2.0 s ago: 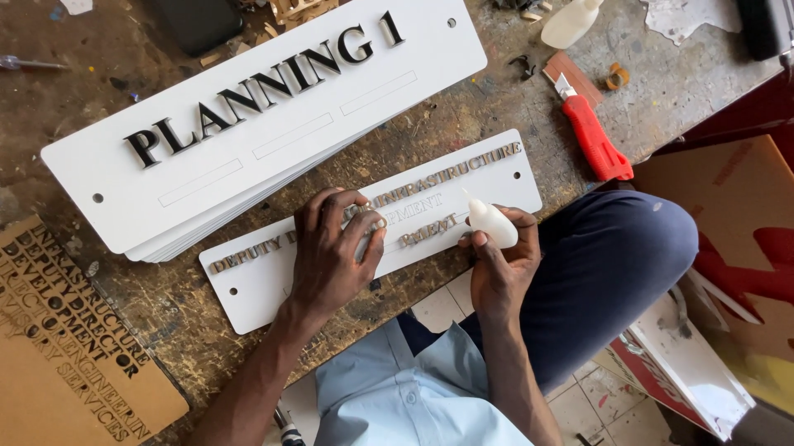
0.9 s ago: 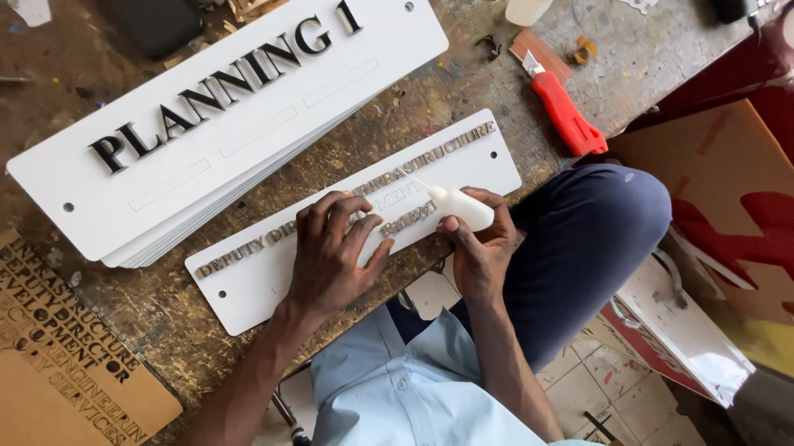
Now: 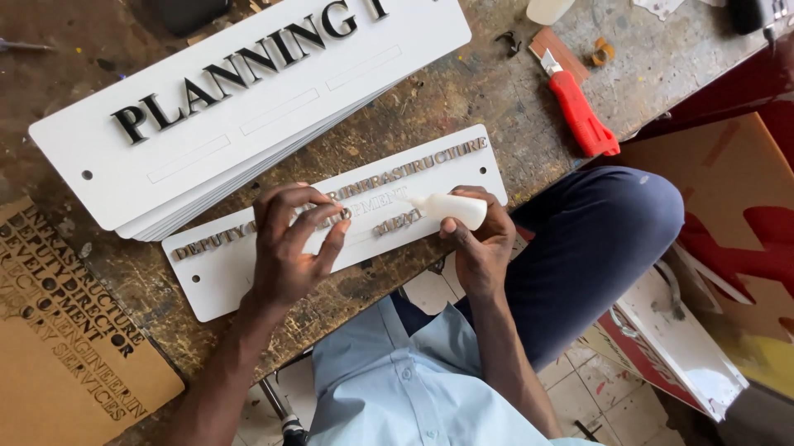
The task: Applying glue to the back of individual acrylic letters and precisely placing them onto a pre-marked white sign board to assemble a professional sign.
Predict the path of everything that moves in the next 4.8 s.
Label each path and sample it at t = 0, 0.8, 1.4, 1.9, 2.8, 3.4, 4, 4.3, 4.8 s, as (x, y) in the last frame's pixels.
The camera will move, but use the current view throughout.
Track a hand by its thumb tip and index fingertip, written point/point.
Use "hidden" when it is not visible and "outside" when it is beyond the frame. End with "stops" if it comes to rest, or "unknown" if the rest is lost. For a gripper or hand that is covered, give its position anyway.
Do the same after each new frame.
white glue bottle: (454, 211) (420, 213) (420, 214) (422, 217) (433, 213) (457, 206) stops
left hand: (343, 222)/(340, 212) (340, 211)/(335, 198) (339, 212)/(336, 199) (342, 211)/(336, 199) (349, 215)/(346, 205) stops
right hand: (445, 218)/(460, 195) (407, 220)/(420, 202) (408, 221)/(420, 203) (411, 221)/(422, 203) (423, 217)/(434, 200) (450, 213)/(459, 191) stops

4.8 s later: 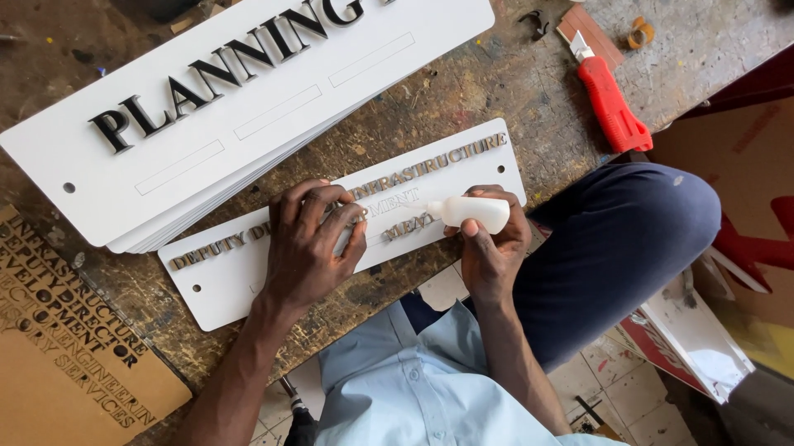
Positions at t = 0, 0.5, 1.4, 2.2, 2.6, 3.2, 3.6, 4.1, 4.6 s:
white glue bottle: (475, 213) (476, 213) (479, 212) (490, 204) stops
left hand: (359, 219)/(360, 213) (359, 220)/(360, 213) (360, 219)/(361, 212) (359, 219)/(359, 214) (359, 219)/(358, 213) (360, 222)/(358, 212) (354, 225)/(357, 213) (357, 226)/(358, 214) (386, 243)/(379, 233)
right hand: (467, 223)/(477, 197) (468, 224)/(477, 197) (474, 224)/(481, 196) (495, 215)/(503, 190) (497, 215)/(503, 191) (497, 216)/(504, 191) (497, 216)/(502, 190) stops

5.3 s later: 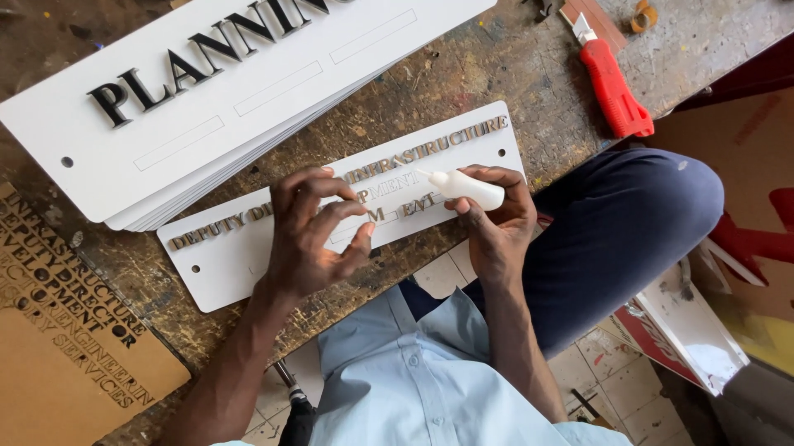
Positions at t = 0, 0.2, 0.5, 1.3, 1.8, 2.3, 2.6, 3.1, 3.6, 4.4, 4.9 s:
white glue bottle: (471, 190) (470, 198) (461, 199) (454, 197) (458, 201) (453, 200) (452, 201) (451, 205) (445, 204) stops
small acrylic letter M: (376, 214) (363, 208) (362, 209) (365, 207) (364, 208) (364, 206) (364, 206) (364, 205) (364, 203) stops
left hand: (365, 224)/(361, 214) (358, 222)/(351, 210) (355, 218)/(349, 209) (359, 218)/(354, 206) (358, 218)/(354, 206) (357, 217)/(353, 205) (357, 216)/(353, 204) stops
right hand: (461, 200)/(481, 177) (455, 205)/(476, 184) (447, 203)/(465, 183) (438, 201)/(455, 182) (443, 203)/(458, 185) (437, 204)/(454, 185) (437, 206)/(453, 186) (435, 209)/(452, 190) (428, 211)/(447, 189) stops

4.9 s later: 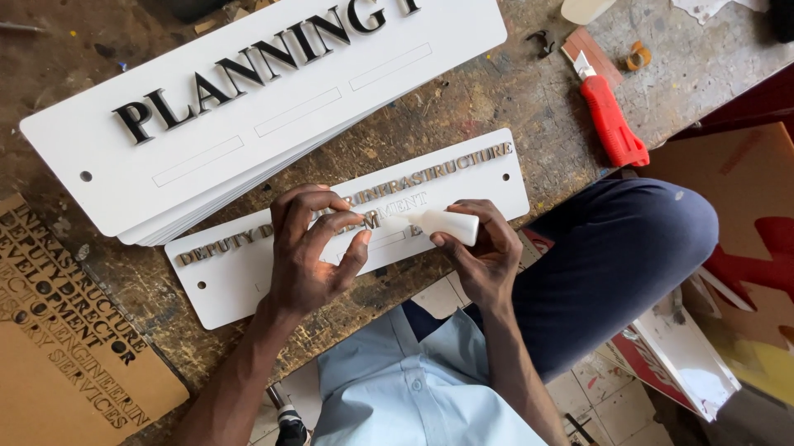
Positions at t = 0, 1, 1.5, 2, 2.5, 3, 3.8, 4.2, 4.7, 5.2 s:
white glue bottle: (448, 225) (504, 219) (508, 218) stops
small acrylic letter M: (370, 221) (389, 214) stops
left hand: (366, 231)/(362, 221) (381, 223)/(378, 217) (376, 219)/(373, 211) stops
right hand: (434, 234)/(451, 210) (502, 226)/(508, 203) (509, 227)/(512, 204) stops

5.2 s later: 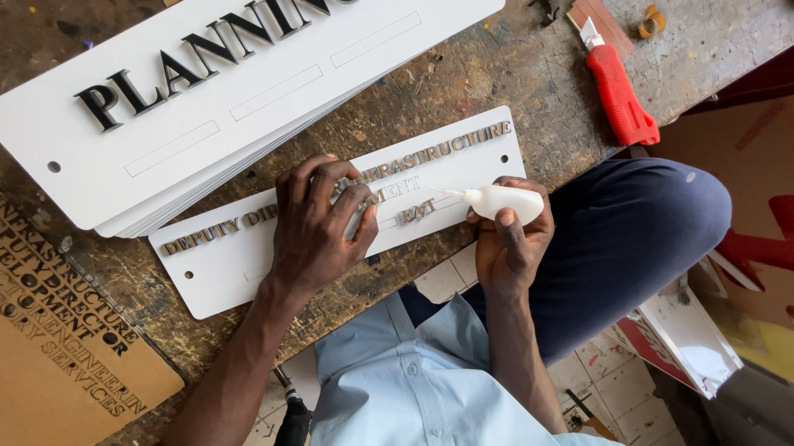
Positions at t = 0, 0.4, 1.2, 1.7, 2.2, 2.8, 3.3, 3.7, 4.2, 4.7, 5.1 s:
white glue bottle: (510, 204) (509, 204) (509, 203) (508, 204) (503, 203) (500, 204) (495, 202) (505, 200) (505, 201) (469, 210) (463, 209)
small acrylic letter E: (408, 216) (408, 216) (408, 216) (408, 216) (408, 216) (408, 216) (410, 216) (403, 219) (407, 225) (370, 202) (364, 200)
left hand: (368, 206)/(366, 195) (369, 206)/(366, 197) (368, 206)/(366, 195) (368, 211)/(367, 196) (382, 226)/(379, 216) (397, 221)/(394, 215) (406, 222)/(402, 213) (397, 227)/(391, 217) (405, 231)/(399, 222) (371, 209)/(367, 198) (368, 207)/(361, 196)
right hand: (507, 212)/(512, 184) (508, 214)/(513, 185) (507, 215)/(513, 185) (506, 214)/(513, 185) (502, 213)/(507, 184) (497, 212)/(505, 187) (493, 210)/(500, 183) (505, 207)/(511, 181) (507, 209)/(510, 180) (459, 216)/(479, 190) (448, 216)/(470, 192)

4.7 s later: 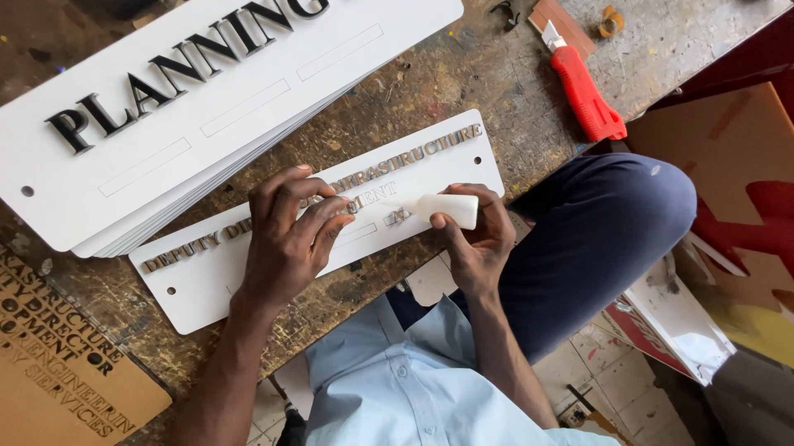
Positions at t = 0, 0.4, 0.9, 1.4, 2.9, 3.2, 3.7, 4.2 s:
white glue bottle: (447, 209) (441, 209) (439, 208) (442, 210) (449, 209) (445, 208) (447, 205) (462, 202)
right hand: (437, 216)/(456, 189) (425, 216)/(447, 192) (422, 214)/(444, 190) (425, 214)/(445, 193) (434, 211)/(453, 192) (430, 211)/(449, 192) (429, 210)/(452, 189) (451, 208)/(470, 185)

